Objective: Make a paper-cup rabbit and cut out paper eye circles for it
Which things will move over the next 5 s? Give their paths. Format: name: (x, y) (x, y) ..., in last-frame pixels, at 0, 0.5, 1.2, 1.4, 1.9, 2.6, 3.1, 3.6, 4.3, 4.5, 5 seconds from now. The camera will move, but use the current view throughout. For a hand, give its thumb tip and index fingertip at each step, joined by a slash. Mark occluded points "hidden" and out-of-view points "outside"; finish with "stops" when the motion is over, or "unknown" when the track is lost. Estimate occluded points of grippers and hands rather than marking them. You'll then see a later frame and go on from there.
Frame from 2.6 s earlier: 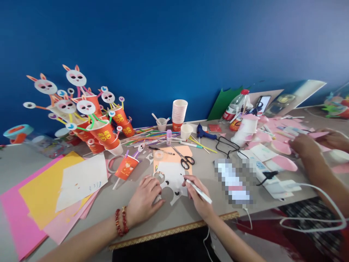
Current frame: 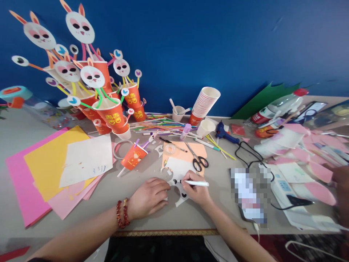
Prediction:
white marker pen: (197, 183) (197, 183) (205, 179) (206, 190) (192, 196) (190, 208) (194, 204) (198, 208) (201, 146) stops
left hand: (167, 202)/(167, 200) (168, 202)/(167, 200) (166, 197)/(165, 194) (165, 192)/(163, 191) (167, 196)/(165, 195) (160, 197)/(168, 186) (171, 207)/(190, 199) (171, 202)/(192, 200) (163, 191)/(168, 185) (163, 193)/(168, 184) (166, 196)/(170, 185)
right hand: (184, 181)/(186, 185) (184, 180)/(186, 185) (190, 176)/(191, 177) (189, 188)/(189, 187) (178, 195)/(177, 196) (165, 204)/(168, 204) (172, 193)/(167, 206) (176, 191)/(166, 201) (204, 154)/(204, 150) (194, 169)/(191, 165) (188, 170)/(184, 164)

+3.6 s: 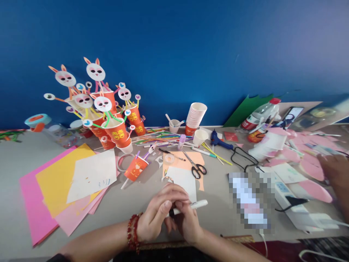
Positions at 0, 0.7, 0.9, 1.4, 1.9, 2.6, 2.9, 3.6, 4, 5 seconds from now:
white marker pen: (193, 206) (196, 153) stops
black-handled scissors: (195, 167) (195, 167) (195, 167) (195, 167) (195, 167) (195, 167) (195, 167) (195, 167) (193, 166) (185, 194)
white paper sheet with drawn eyes: (182, 180) (182, 180) (182, 180) (182, 180) (181, 193) (167, 180) (164, 186) (163, 190) (162, 192) (160, 198)
left hand: (169, 202)/(188, 199) (164, 198)/(168, 192) (165, 201)/(168, 191) (167, 205)/(171, 193) (168, 205)/(171, 195) (138, 180)/(148, 164) (163, 191)/(166, 183) (157, 189)/(160, 183) stops
right hand: (175, 195)/(167, 207) (200, 161)/(200, 157) (192, 175)/(189, 172) (187, 177)/(183, 171) (184, 175)/(180, 172) (183, 179)/(186, 179) (179, 189)/(179, 186) (191, 179)/(190, 178) (197, 170)/(201, 173) (202, 200)/(201, 197)

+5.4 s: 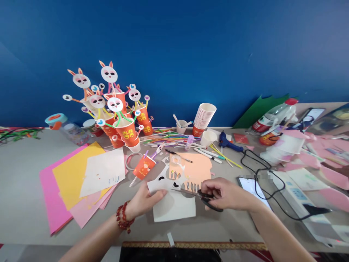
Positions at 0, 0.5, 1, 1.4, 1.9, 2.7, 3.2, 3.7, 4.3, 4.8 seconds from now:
black-handled scissors: (201, 195) (200, 199) (199, 199) (198, 199) (198, 199) (195, 200) (197, 209) (194, 208) (196, 198) (198, 200)
white paper sheet with drawn eyes: (173, 202) (173, 205) (173, 207) (173, 206) (174, 206) (176, 205) (176, 203) (175, 197) (175, 201) (165, 207)
left hand: (166, 190)/(171, 189) (166, 192)/(170, 186) (168, 191)/(171, 185) (168, 190)/(170, 186) (169, 190)/(170, 184) (167, 187)/(170, 183) (170, 187)/(173, 185) (175, 188)/(178, 187) (172, 190)/(172, 187) (165, 186)/(167, 185)
right hand: (208, 205)/(210, 200) (206, 210)/(208, 203) (204, 211)/(212, 203) (202, 209)/(209, 203) (202, 209)/(207, 204) (201, 206)/(206, 203) (195, 209)/(200, 210) (184, 204)/(193, 212) (193, 201)/(201, 209) (196, 207)/(207, 207)

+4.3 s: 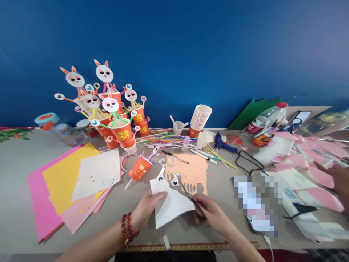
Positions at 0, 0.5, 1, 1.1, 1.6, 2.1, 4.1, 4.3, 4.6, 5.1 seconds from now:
black-handled scissors: (192, 199) (194, 201) (195, 203) (195, 201) (195, 200) (192, 199) hidden (190, 205) (188, 214) (182, 204)
white paper sheet with drawn eyes: (171, 202) (161, 210) (159, 222) (159, 224) (159, 225) (162, 223) (180, 220) (182, 218) (181, 223) (171, 219)
small paper eye cutout: hidden hidden hidden hidden hidden hidden hidden hidden (169, 184) (162, 179)
left hand: (168, 192)/(168, 188) (161, 188)/(164, 187) (165, 194)/(169, 193) (167, 195)/(169, 193) (168, 195)/(170, 195) (168, 193)/(170, 192) (173, 192)/(176, 198) (171, 188)/(173, 188) (169, 176)/(168, 179) (163, 172)/(163, 175)
right hand: (188, 203)/(197, 210) (192, 209)/(202, 208) (194, 214)/(201, 208) (194, 212)/(200, 206) (196, 213)/(201, 206) (191, 211)/(200, 204) unknown

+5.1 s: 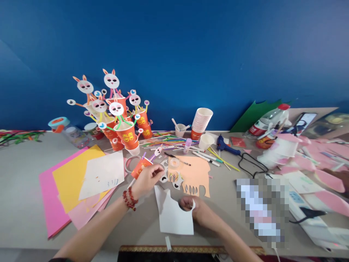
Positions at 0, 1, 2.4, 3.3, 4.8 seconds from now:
black-handled scissors: (184, 205) (182, 197) (181, 200) (183, 199) (185, 202)
small paper eye cutout: (164, 179) (171, 179) (169, 181) (173, 178) (173, 181)
left hand: (165, 172)/(165, 176) (167, 172)/(165, 176) (167, 172)/(165, 176) (170, 181)/(169, 189) (169, 181)/(169, 190)
right hand: (183, 213)/(190, 210) (183, 202)/(185, 206) (182, 205)/(185, 209) (183, 204)/(187, 208) (186, 209)/(189, 212)

